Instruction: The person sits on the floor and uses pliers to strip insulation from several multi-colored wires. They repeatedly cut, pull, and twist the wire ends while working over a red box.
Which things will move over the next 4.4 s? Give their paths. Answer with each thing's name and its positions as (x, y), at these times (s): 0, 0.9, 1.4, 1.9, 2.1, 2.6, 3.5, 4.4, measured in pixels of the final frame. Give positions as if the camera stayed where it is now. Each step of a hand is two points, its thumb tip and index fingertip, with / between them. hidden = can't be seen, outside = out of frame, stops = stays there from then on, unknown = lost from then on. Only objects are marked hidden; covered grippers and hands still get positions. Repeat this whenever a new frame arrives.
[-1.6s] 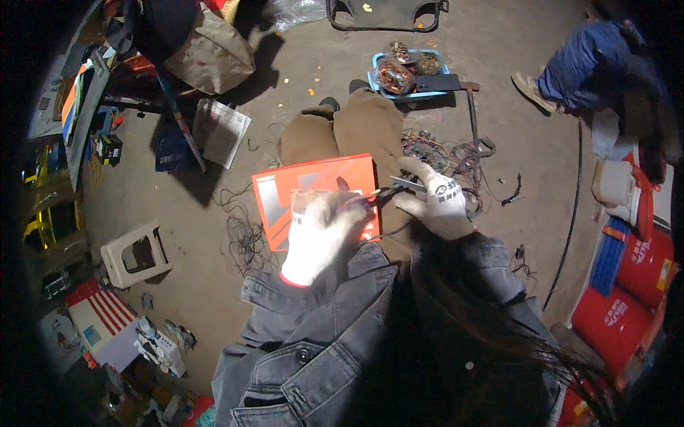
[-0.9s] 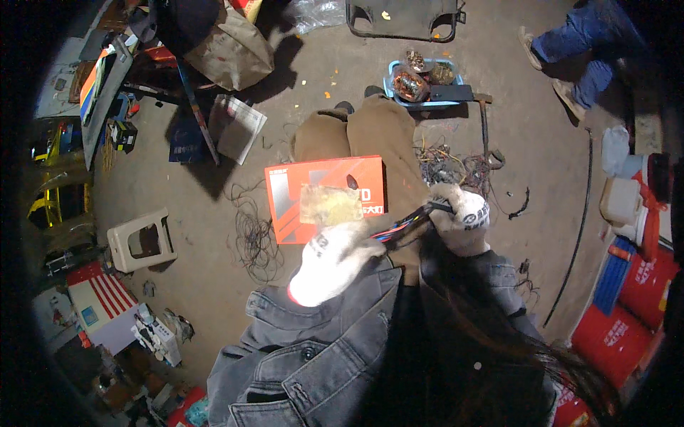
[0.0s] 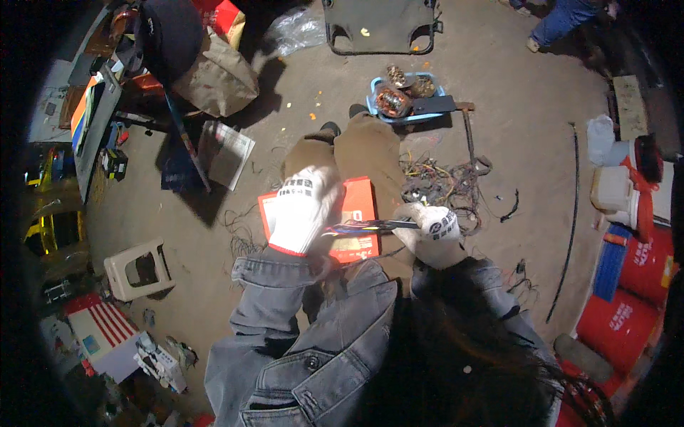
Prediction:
multi-colored wire harness with black sheath: (376, 226) (340, 221) (339, 213) (341, 208) (341, 206) (389, 198) (379, 206) (378, 205)
small dark cutting tool: (406, 224) (380, 216) (374, 208) (376, 204) (375, 202) (431, 179) (401, 182) (411, 186)
left hand: (335, 189)/(331, 173) (292, 248)/(296, 241) (286, 231)/(293, 231) (292, 232)/(283, 218) (314, 224)/(299, 194) (343, 210)/(338, 199) (348, 218)/(348, 205) (342, 211)/(343, 200)
right hand: (398, 227)/(399, 220) (372, 222)/(374, 206) (362, 215)/(362, 189) (366, 211)/(365, 198) (367, 208)/(366, 199) (416, 174)/(416, 166) (386, 184)/(387, 174) (396, 192)/(396, 172)

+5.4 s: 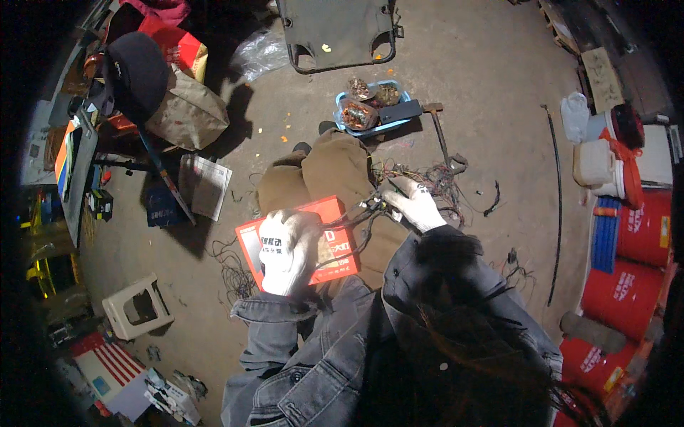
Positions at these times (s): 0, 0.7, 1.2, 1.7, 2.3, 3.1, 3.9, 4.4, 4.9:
multi-colored wire harness with black sheath: (366, 213) (365, 215) (357, 216) (360, 212) (362, 211) (361, 216) (362, 217) (350, 217) (348, 216)
left hand: (317, 235)/(315, 225) (318, 235)/(317, 224) (318, 239)/(319, 230) (323, 237)/(322, 228) (323, 256)/(328, 242) (321, 245)/(319, 238) (316, 239)/(315, 233) (304, 232)/(296, 216) (317, 237)/(306, 215)
right hand: (389, 191)/(389, 184) (415, 172)/(407, 183) (416, 182)/(420, 167) (374, 190)/(382, 181) (399, 154)/(401, 157) (373, 205)/(365, 184) (405, 167)/(385, 172) (420, 140)/(415, 155) (419, 136)/(420, 154)

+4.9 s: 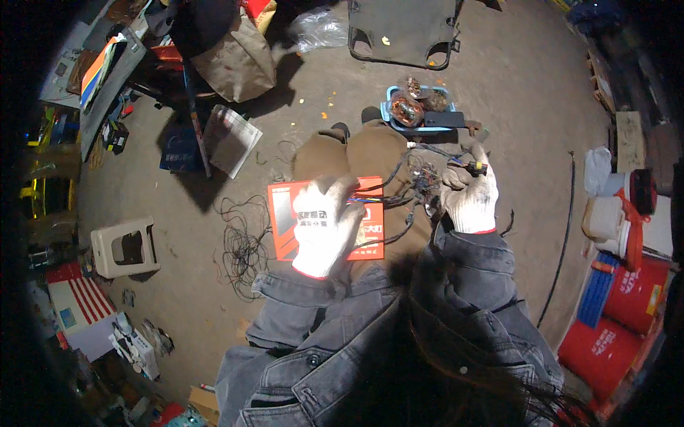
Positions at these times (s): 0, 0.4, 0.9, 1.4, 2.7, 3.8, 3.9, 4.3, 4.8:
multi-colored wire harness with black sheath: (395, 199) (404, 197) (396, 147) (388, 194) (377, 201) (375, 197) stops
small dark cutting tool: hidden hidden hidden hidden (402, 204) (388, 194) (388, 193) (377, 193) hidden
left hand: (358, 211)/(353, 187) (362, 197)/(359, 187) (344, 188)/(338, 179) (341, 190)/(337, 180) (360, 205)/(356, 198) (359, 198)/(355, 190) stops
right hand: (477, 143)/(474, 159) (471, 149)/(463, 146) (401, 227)/(396, 209) (330, 257)/(317, 246) (393, 209)/(395, 201) (390, 205)/(388, 197) (388, 203)/(383, 192) (384, 200)/(377, 186) (382, 208)/(372, 181)

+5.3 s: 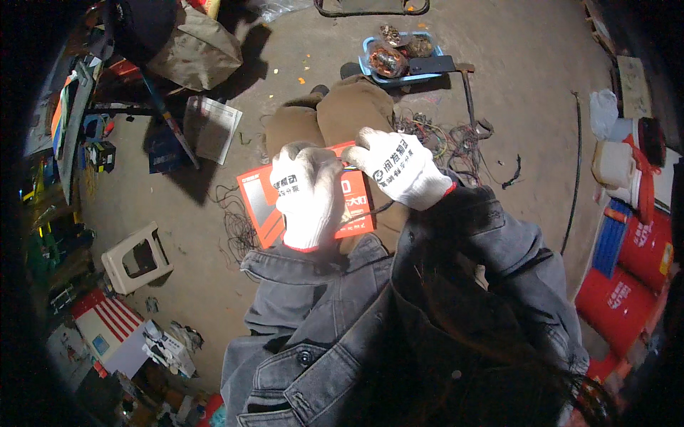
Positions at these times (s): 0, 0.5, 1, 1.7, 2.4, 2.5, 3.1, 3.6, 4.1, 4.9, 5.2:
multi-colored wire harness with black sheath: (351, 169) (369, 160) (375, 158) (361, 164) (367, 167) (369, 167) (377, 166) (388, 162) (345, 174) (354, 166) (356, 166)
left hand: (340, 167)/(331, 161) (347, 163)/(337, 156) (355, 163)/(345, 157) (343, 167)/(336, 158) (346, 169)/(339, 162) (350, 169)/(342, 163) (352, 168)/(345, 164) (354, 174)/(348, 167) (314, 191)/(308, 180) (330, 158)/(325, 152) (335, 160)/(329, 155)
right hand: (365, 169)/(349, 152) (390, 162)/(378, 153) (396, 162)/(384, 151) (381, 163)/(375, 151) (384, 165)/(372, 151) (388, 165)/(375, 152) (399, 165)/(388, 155) (442, 154)/(438, 142) (367, 157)/(362, 143) (372, 145)/(368, 133) (375, 159)/(372, 147)

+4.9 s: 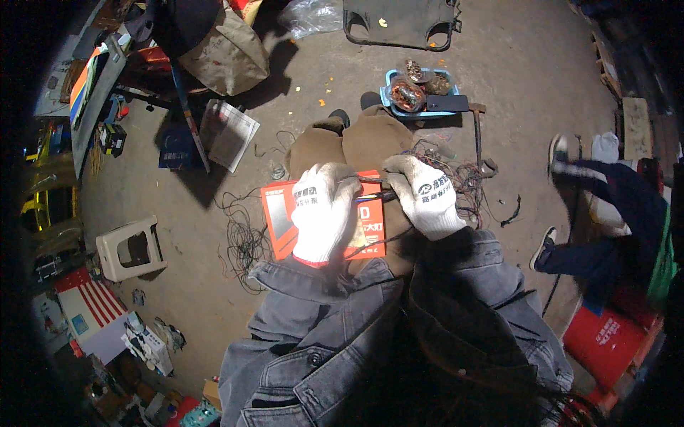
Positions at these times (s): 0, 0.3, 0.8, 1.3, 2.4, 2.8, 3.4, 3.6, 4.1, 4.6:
multi-colored wire harness with black sheath: (374, 194) (375, 194) (373, 192) (373, 193) (379, 193) (386, 193) (394, 190) (383, 192) (377, 195) (377, 200)
small dark cutting tool: hidden hidden hidden hidden hidden hidden (416, 174) (413, 179) (407, 192) (399, 198)
left hand: (354, 184)/(349, 178) (357, 186)/(351, 181) (356, 179)/(350, 178) (359, 182)/(349, 182) (367, 188)/(356, 177) (361, 185)/(358, 180) (367, 191)/(355, 180) (365, 194)/(359, 182) (366, 205)/(363, 190) (371, 210)/(371, 198)
right hand: (393, 176)/(390, 165) (394, 189)/(392, 178) (388, 188)/(382, 175) (385, 185)/(379, 173) (402, 189)/(390, 178) (410, 187)/(395, 177) (412, 178)/(413, 162) (397, 184)/(402, 165) (395, 202)/(392, 190) (391, 207)/(388, 197)

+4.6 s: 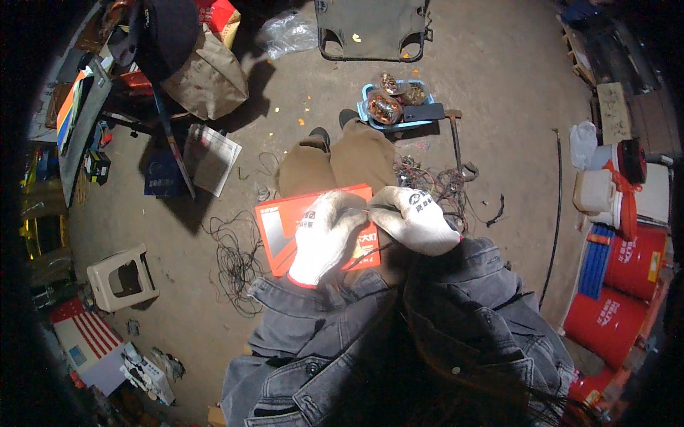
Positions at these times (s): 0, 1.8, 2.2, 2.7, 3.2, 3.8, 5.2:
multi-colored wire harness with black sheath: (364, 212) (379, 212) (367, 212) (356, 204) (357, 202) (352, 209) (362, 221)
small dark cutting tool: (386, 208) (399, 212) (386, 208) (382, 200) (383, 196) (365, 203) (378, 205)
left hand: (360, 223)/(359, 210) (369, 220)/(368, 209) (355, 213)/(358, 203) (346, 207)/(350, 197) (349, 207)/(348, 192) (340, 206)/(338, 193) (351, 223)/(354, 211)
right hand: (378, 218)/(374, 209) (393, 220)/(392, 206) (381, 232)/(371, 213) (366, 210)/(361, 199) (366, 210)/(362, 195) (355, 210)/(349, 195) (368, 218)/(368, 207)

